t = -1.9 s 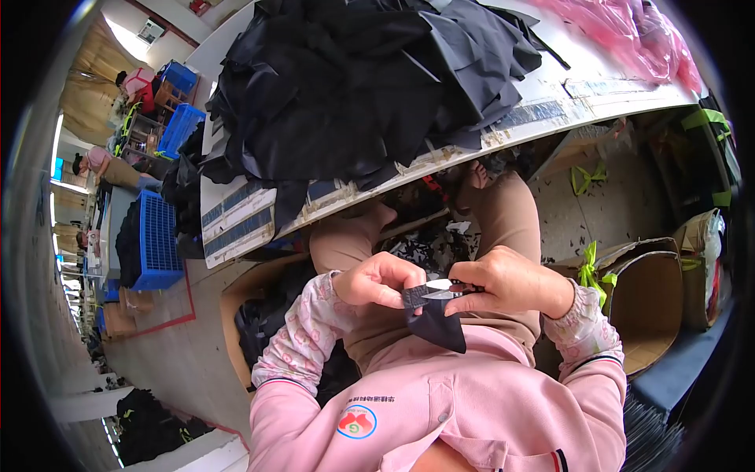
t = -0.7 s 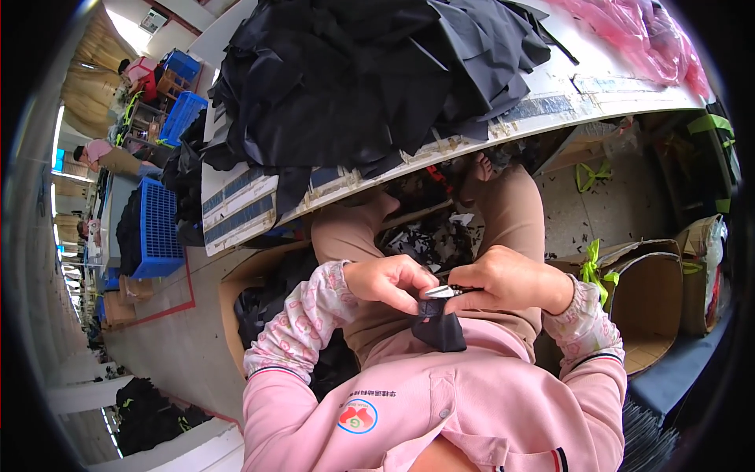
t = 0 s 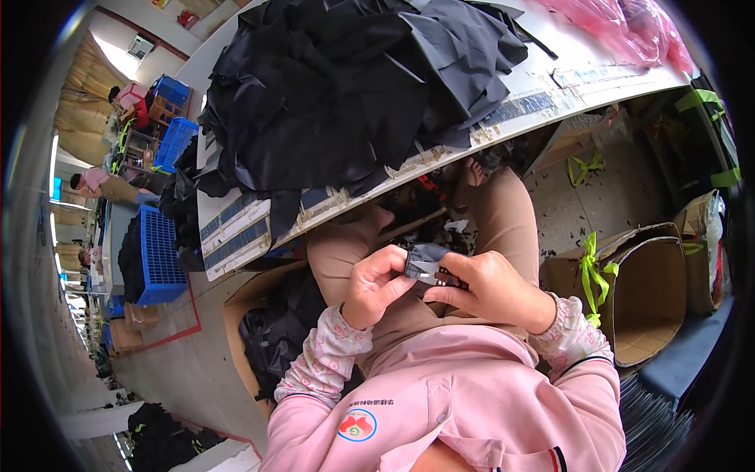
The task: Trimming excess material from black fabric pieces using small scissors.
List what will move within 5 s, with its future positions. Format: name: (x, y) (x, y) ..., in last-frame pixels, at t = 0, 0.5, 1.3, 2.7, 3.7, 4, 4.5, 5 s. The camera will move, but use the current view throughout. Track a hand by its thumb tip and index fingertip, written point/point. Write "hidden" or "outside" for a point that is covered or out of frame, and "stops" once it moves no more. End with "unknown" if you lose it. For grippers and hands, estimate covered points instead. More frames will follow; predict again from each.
small thread scissors: (445, 277) (442, 277) (454, 236) (453, 261) (532, 221) (562, 189) (553, 177) (551, 189)
black fabric piece: (427, 264) (428, 269) (303, 370) hidden hidden hidden hidden hidden
black fabric piece: hidden hidden hidden (323, 146) (451, 263) (470, 224) (465, 238) (440, 236)
left hand: (412, 281)/(413, 279) (416, 285)/(418, 279) (306, 368)/(297, 362) (312, 164)/(305, 168) (456, 246)/(459, 211) (443, 233)/(449, 215) (426, 235)/(442, 220) (411, 239)/(400, 222)
right hand: (431, 300)/(457, 281) (430, 297)/(454, 278) (450, 253)/(463, 239) (440, 266)/(441, 269) (509, 250)/(512, 232) (539, 204)/(535, 191) (525, 176)/(524, 159) (525, 173)/(530, 154)

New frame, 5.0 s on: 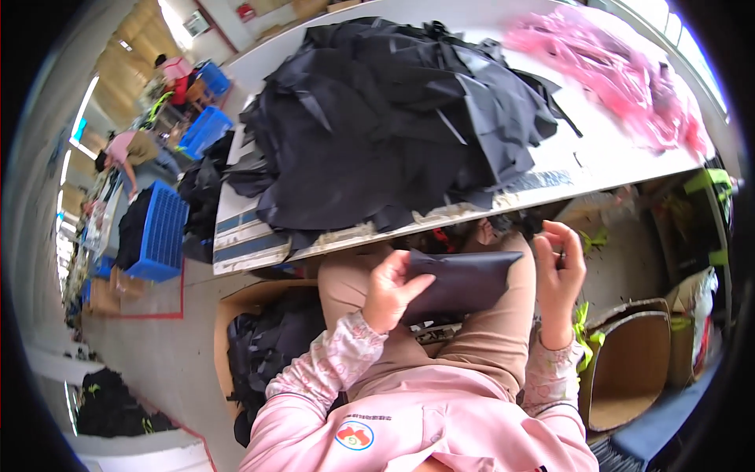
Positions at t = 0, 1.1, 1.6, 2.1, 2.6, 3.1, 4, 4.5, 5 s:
small thread scissors: (560, 258) (476, 288) (473, 284) (476, 277) (506, 268) (489, 273) (435, 301) (442, 299) (445, 301)
black fabric piece: (458, 283) (444, 307) (454, 313) (453, 322) (458, 301) (443, 278) (428, 266) stops
left hand: (432, 281)/(426, 264) (434, 289)/(438, 285) (441, 311)/(444, 293) (434, 315)/(438, 302) (448, 319)/(444, 310) (440, 303)/(438, 294) (418, 294)/(417, 288) (424, 300)/(421, 292) (426, 306)/(423, 296)
right hand: (542, 242)/(549, 226) (456, 293)/(464, 290) (456, 292)/(465, 291) (451, 296)/(451, 283) (471, 283)/(481, 257) (469, 279)/(476, 270) (424, 314)/(434, 312) (427, 311)/(441, 305) (431, 310)/(446, 311)

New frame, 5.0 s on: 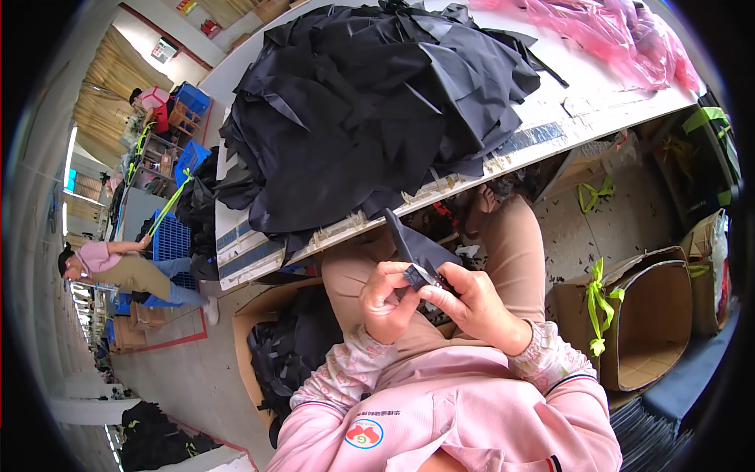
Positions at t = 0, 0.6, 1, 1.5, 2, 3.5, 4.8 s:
small thread scissors: (439, 282) (449, 283) (451, 286) (452, 291) (459, 301) (451, 325) (451, 291)
black fabric piece: (418, 254) (428, 261) (435, 272) (440, 295) (443, 323) (445, 351) (437, 279)
left hand: (422, 289)/(416, 280) (415, 290)/(417, 281) (421, 299)/(425, 288) (424, 311)/(429, 301) (417, 320)/(421, 313) (421, 343)/(420, 339) (429, 295)/(431, 287)
right hand: (425, 294)/(443, 292) (439, 302)/(465, 294) (444, 305)/(472, 291) (444, 311)/(471, 295) (457, 323)/(473, 306) (450, 344)/(465, 323) (439, 308)/(466, 292)

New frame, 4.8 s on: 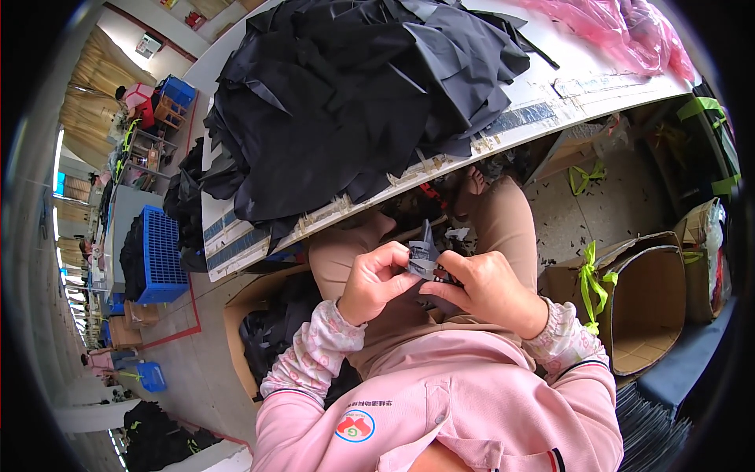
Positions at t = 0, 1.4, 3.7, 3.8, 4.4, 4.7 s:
small thread scissors: (439, 274) (447, 299) (453, 220) (447, 218) (455, 210) (486, 248)
black fabric piece: (425, 262) (435, 325) hidden hidden hidden hidden
black fabric piece: hidden hidden (350, 187) (354, 194) (403, 242) (442, 253)
left hand: (416, 279)/(418, 270) (405, 322)/(406, 314) (355, 225)/(344, 232) (365, 230)/(353, 236) (380, 250)/(375, 236) (418, 241)/(423, 230)
right hand: (427, 293)/(454, 275) (445, 322)/(462, 300) (439, 234)/(438, 229) (435, 229)/(432, 222) (432, 226)/(436, 226) (465, 254)/(472, 255)

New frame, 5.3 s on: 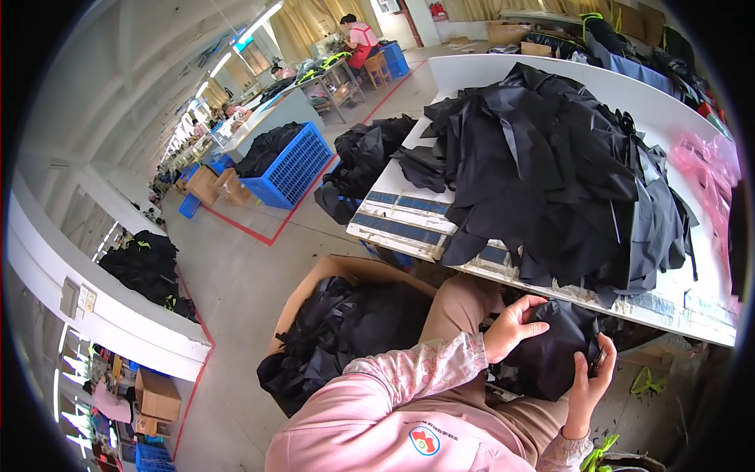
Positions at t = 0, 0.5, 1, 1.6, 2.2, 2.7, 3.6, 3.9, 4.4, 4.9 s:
small thread scissors: (599, 358) (612, 357) (617, 353) (565, 348) (566, 360) (566, 357) (551, 355) (541, 354) stops
black fabric piece: (554, 346) (555, 344) (557, 329) (551, 341) (540, 362) (541, 364) (547, 327) (544, 327) (541, 333) (540, 334)
left hand: (547, 326)/(550, 304) (536, 325)/(537, 287) (527, 329)/(538, 293) (535, 345)/(543, 332) (539, 349)/(547, 338) (531, 366)/(538, 359) (533, 339)/(536, 332) (529, 340)/(533, 332) (530, 351)/(534, 342) (530, 354)/(534, 344)
right hand: (590, 355)/(606, 337) (604, 350)/(600, 350) (604, 348)/(602, 349) (552, 349)/(565, 339) (549, 357)/(555, 356) (549, 355)/(556, 360) (542, 360)/(542, 363) (529, 361)/(533, 366) (534, 360)/(542, 362) (531, 360)/(540, 364)

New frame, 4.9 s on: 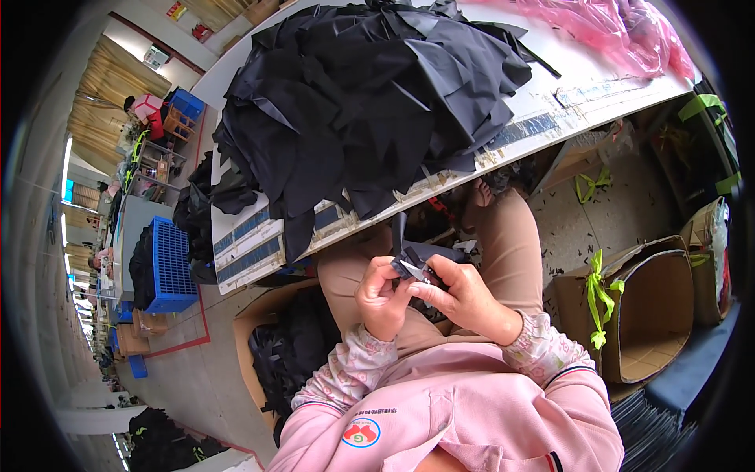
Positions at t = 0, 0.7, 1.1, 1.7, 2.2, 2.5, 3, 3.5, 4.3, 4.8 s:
small thread scissors: (425, 276) (431, 274) (442, 277) (442, 282) (444, 285) (452, 284) (448, 305) (443, 312) (456, 275) (452, 273)
black fabric piece: (408, 256) (410, 259) (421, 269) (432, 286) (431, 287) (433, 298) (425, 329) (428, 337) (433, 298) (436, 273)
left hand: (415, 280)/(409, 271) (416, 285)/(411, 276) (414, 289)/(415, 281) (419, 302)/(422, 293) (421, 305)/(421, 296) (419, 308)/(420, 300) (403, 321)/(406, 317) (407, 330)/(409, 326) (417, 291)/(421, 284) (431, 273)/(434, 264)
right hand: (414, 290)/(431, 282) (420, 286)/(439, 289) (433, 295)/(457, 288) (439, 303)/(464, 286) (439, 304)/(461, 289) (444, 304)/(466, 289) (448, 330)/(459, 306) (444, 333)/(455, 311) (449, 298)/(468, 281) (441, 291)/(465, 276)

